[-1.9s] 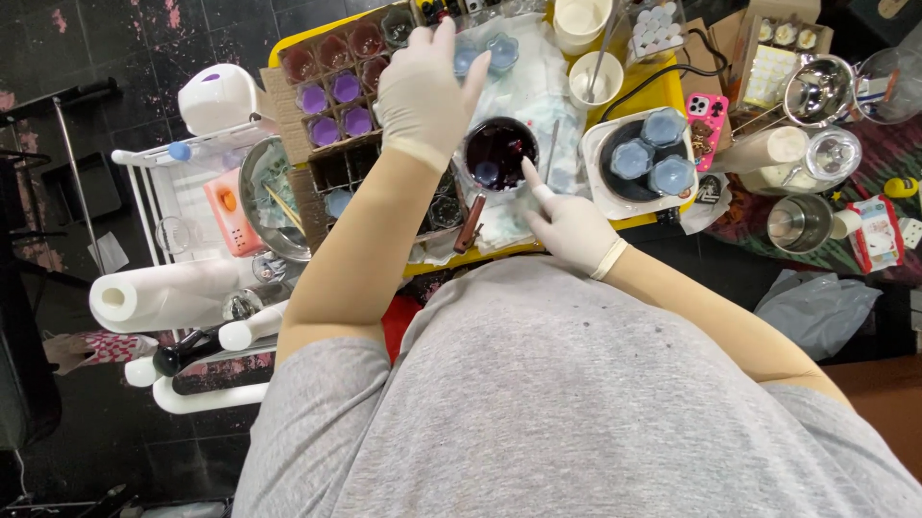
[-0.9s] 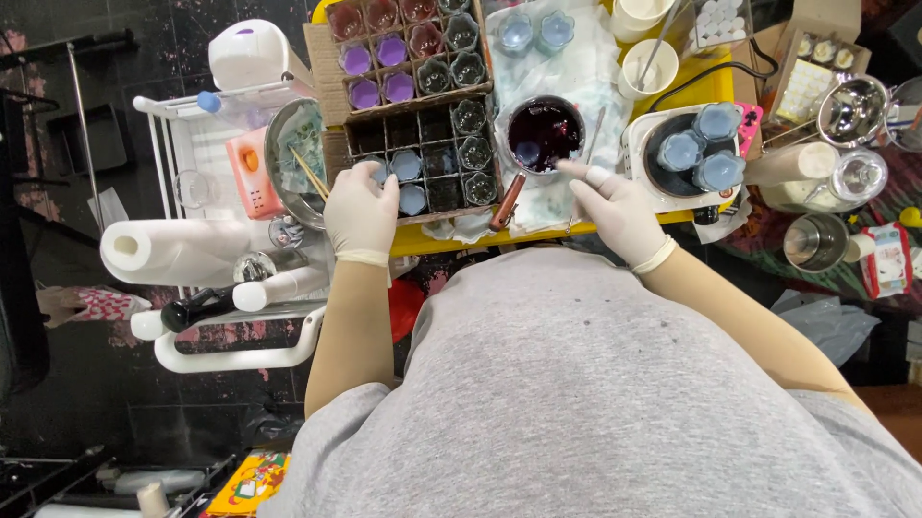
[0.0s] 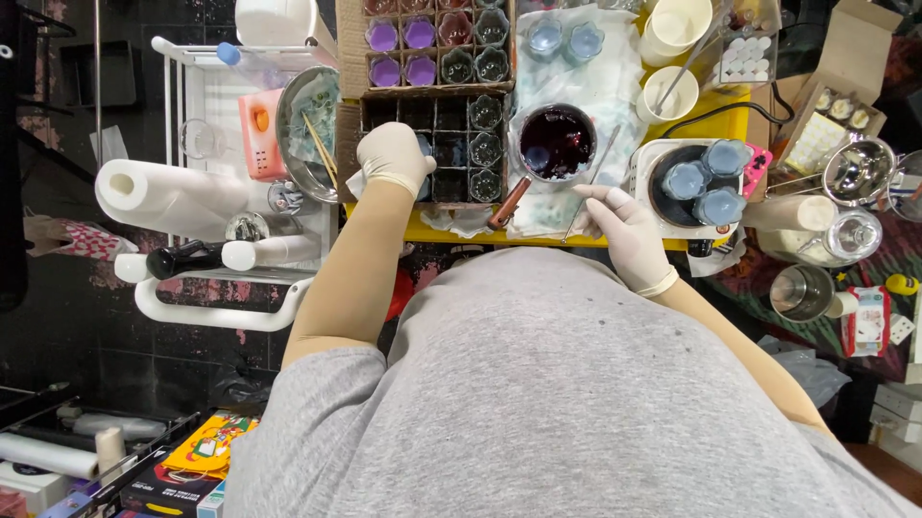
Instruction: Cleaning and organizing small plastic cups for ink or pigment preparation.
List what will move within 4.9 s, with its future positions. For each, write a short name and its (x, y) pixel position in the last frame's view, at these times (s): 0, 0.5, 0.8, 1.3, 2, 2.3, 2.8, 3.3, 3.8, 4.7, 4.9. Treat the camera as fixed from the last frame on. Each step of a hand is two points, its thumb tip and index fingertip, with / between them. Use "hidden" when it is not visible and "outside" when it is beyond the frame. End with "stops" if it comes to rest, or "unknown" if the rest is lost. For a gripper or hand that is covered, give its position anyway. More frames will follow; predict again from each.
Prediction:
small blue-filled fluted cup: (424, 148) (451, 153) (523, 179) (563, 168) (558, 180) (556, 180) (563, 183) (557, 182) (555, 176) (554, 171) (539, 160)
crumpled white tissue: (356, 183) (398, 207) (438, 231) hidden hidden hidden hidden hidden hidden hidden hidden
left hand: (431, 164)/(403, 156) (446, 165)/(429, 147) (511, 188)/(507, 167) (563, 201)/(565, 142) (569, 207)/(567, 164) (568, 208)/(564, 157) (558, 210)/(574, 155) (561, 215)/(580, 156) (568, 207)/(573, 150) (566, 201)/(557, 148) (549, 189)/(541, 143)
right hand: (592, 204)/(575, 194) (583, 195)/(565, 177) (540, 202)/(524, 146) (585, 182)/(565, 148) (579, 179)/(560, 169) (577, 176)/(559, 169) (591, 192)/(572, 166) (587, 183)/(569, 166) (576, 170)/(561, 158) (573, 165)/(559, 164) (577, 163)/(588, 141)

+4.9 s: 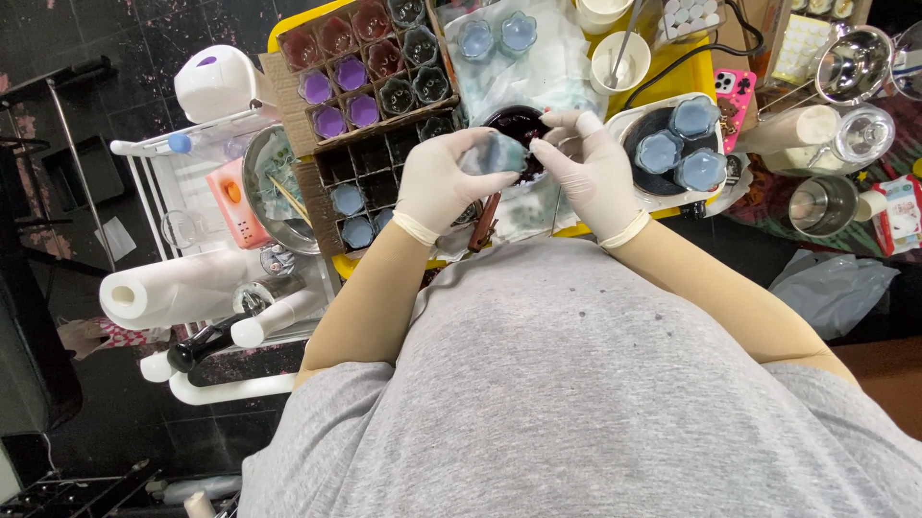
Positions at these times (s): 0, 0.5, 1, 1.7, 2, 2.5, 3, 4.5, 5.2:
small blue-filled fluted cup: (497, 155) (498, 155) (498, 150) (503, 151) (512, 150) (506, 147) (516, 150) stops
left hand: (514, 181)/(497, 136) (513, 177)/(495, 137) (513, 172)/(494, 129) (516, 174)/(505, 126) (521, 173)/(510, 125) (510, 161)/(508, 118) (512, 170)/(529, 120) (511, 156)/(535, 109) (516, 160)/(531, 111)
right hand: (536, 148)/(542, 122) (549, 138)/(535, 138) (536, 147)/(541, 139) (527, 147)/(540, 118) (533, 128)/(546, 109) (536, 137)/(531, 116) (532, 151)/(519, 126) (535, 143)/(525, 114) (536, 145)/(522, 118)

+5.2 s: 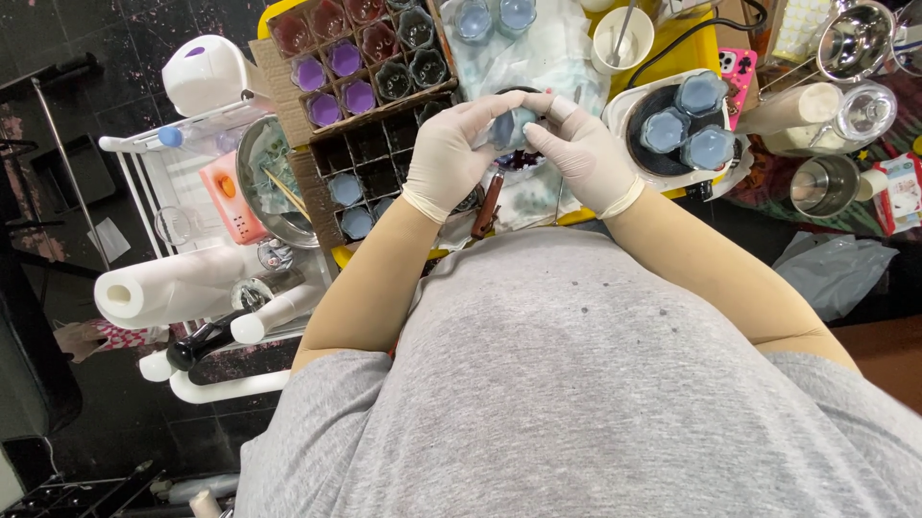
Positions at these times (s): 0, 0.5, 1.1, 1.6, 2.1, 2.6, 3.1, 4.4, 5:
small blue-filled fluted cup: (510, 129) (511, 130) (514, 133) (512, 133) (508, 132) (510, 135) (510, 132) (481, 120) (481, 124)
left hand: (508, 146)/(522, 94) (514, 147)/(528, 96) (506, 149)/(529, 98) (495, 151)/(525, 99) (504, 151)/(520, 99) (514, 156)/(523, 103) (514, 162)/(513, 100) (492, 146)/(480, 86) (491, 149)/(479, 89)
right hand: (528, 130)/(513, 102) (531, 129)/(514, 99) (524, 139)/(511, 103) (522, 140)/(514, 107) (521, 139)/(509, 105) (516, 158)/(515, 107) (537, 134)/(527, 111) (531, 205)/(529, 152) (541, 187)/(548, 124)

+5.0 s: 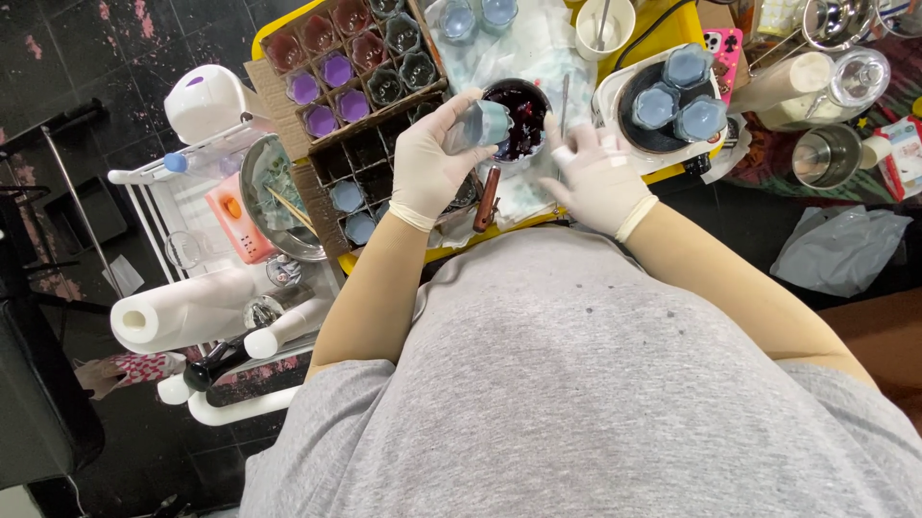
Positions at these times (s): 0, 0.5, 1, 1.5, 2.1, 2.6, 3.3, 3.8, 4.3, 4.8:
small blue-filled fluted cup: (481, 125) (488, 127) (484, 128) (490, 131) (481, 119) (488, 124) (504, 135) (472, 154) (491, 190) (494, 196)
crumpled white tissue: (455, 224) (455, 217) hidden hidden (457, 216) (462, 207) (488, 212) (500, 122) (477, 147) (487, 163)
left hand: (492, 150)/(477, 91) (497, 160)/(485, 100) (504, 158)/(482, 100) (505, 158)/(480, 103) (493, 146)/(468, 93) (480, 131)/(493, 115) (514, 171)/(501, 108) (509, 171)/(483, 125) (509, 210)/(493, 164) (514, 212)/(499, 164)
right hand: (545, 183)/(548, 120) (558, 132)/(548, 107) (513, 123)/(515, 130) (517, 115)/(510, 129) (523, 111)/(532, 117) (542, 115)/(532, 129) (498, 203)/(488, 201) (515, 184)/(524, 162) (518, 176)/(495, 156) (512, 211)/(474, 163)

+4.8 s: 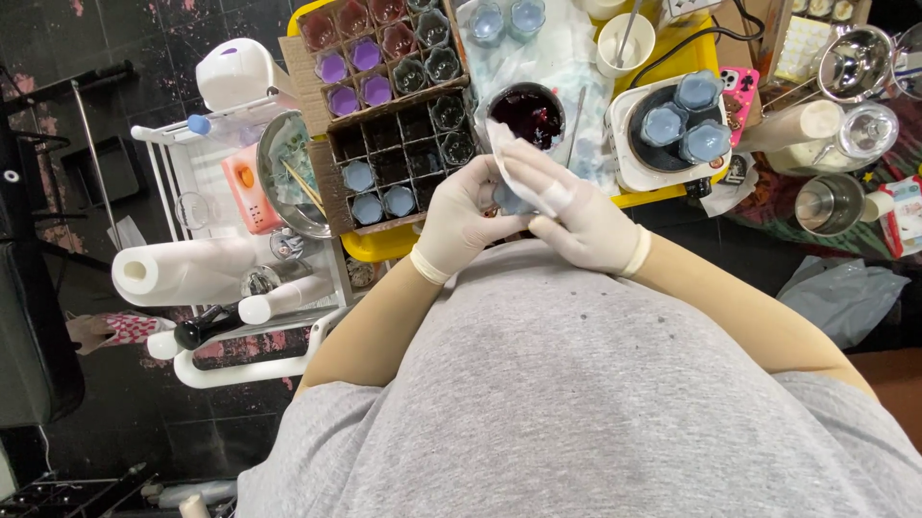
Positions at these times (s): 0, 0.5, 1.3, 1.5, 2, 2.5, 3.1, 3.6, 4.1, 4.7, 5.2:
small blue-filled fluted cup: (513, 196) (548, 201) (558, 28) (566, 18) stops
small blue-filled fluted cup: (399, 201) (399, 201) (399, 201) (399, 201) (399, 201) (399, 201) (399, 201) (398, 200) (469, 176) (524, 132) (543, 118)
crumpled white tissue: (511, 161) (552, 162) (604, 194) (603, 176) (608, 171) (570, 184) (560, 189) (569, 188) (519, 181) (588, 167) (577, 176)
left hand: (530, 214)/(521, 166) (550, 220)/(559, 179) (569, 55)/(556, 5) (560, 27)/(555, 3) (573, 29)/outside (374, 187)/(357, 184) (417, 208)/(384, 199) (416, 210)/(382, 199) (488, 205)/(464, 150) (522, 167)/(502, 107) (542, 147)/(530, 103)
right hand: (531, 212)/(499, 160) (582, 140)/(530, 170) (595, 188)/(578, 191) (605, 181)/(579, 162) (603, 185)/(582, 164) (575, 180)/(553, 172) (563, 188)/(542, 181) (563, 193)/(544, 188) (501, 185)/(468, 155) (565, 174)/(548, 151) (559, 177)/(554, 179)

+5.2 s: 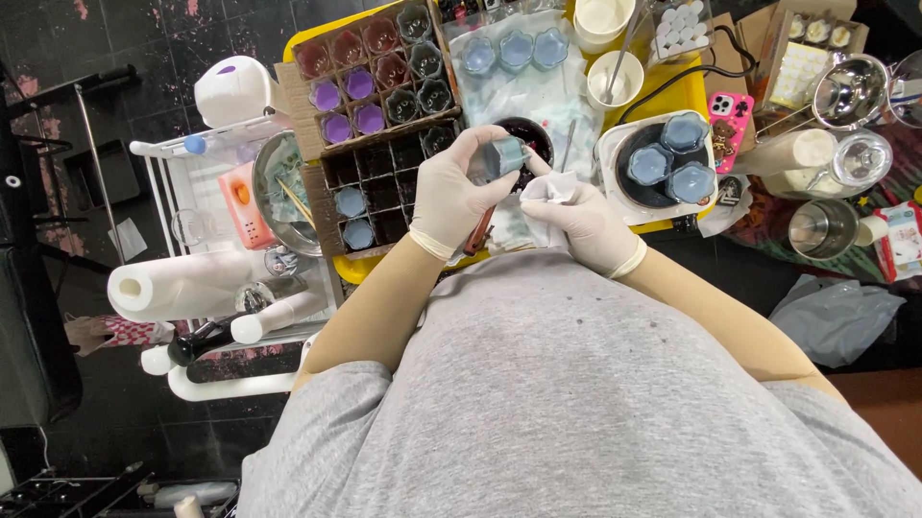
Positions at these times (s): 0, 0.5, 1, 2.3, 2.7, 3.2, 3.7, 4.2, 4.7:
crumpled white tissue: (549, 204) (544, 194) (543, 198) (557, 190) (549, 171) (549, 182) (535, 190) (561, 166) (564, 162)
left hand: (515, 177)/(504, 134) (518, 172)/(509, 132) (514, 162)/(501, 123) (514, 164)/(504, 125) (512, 172)/(508, 127) (508, 171)/(504, 125) (516, 172)/(507, 126) (515, 178)/(516, 131) (519, 183)/(524, 131)
right hand: (532, 205)/(527, 206) (528, 197)/(522, 192) (528, 204)/(527, 166) (549, 172)/(540, 153) (529, 178)/(521, 161) (535, 190)/(546, 129) (527, 192)/(538, 129) (536, 178)/(537, 172) (533, 179)/(543, 174)

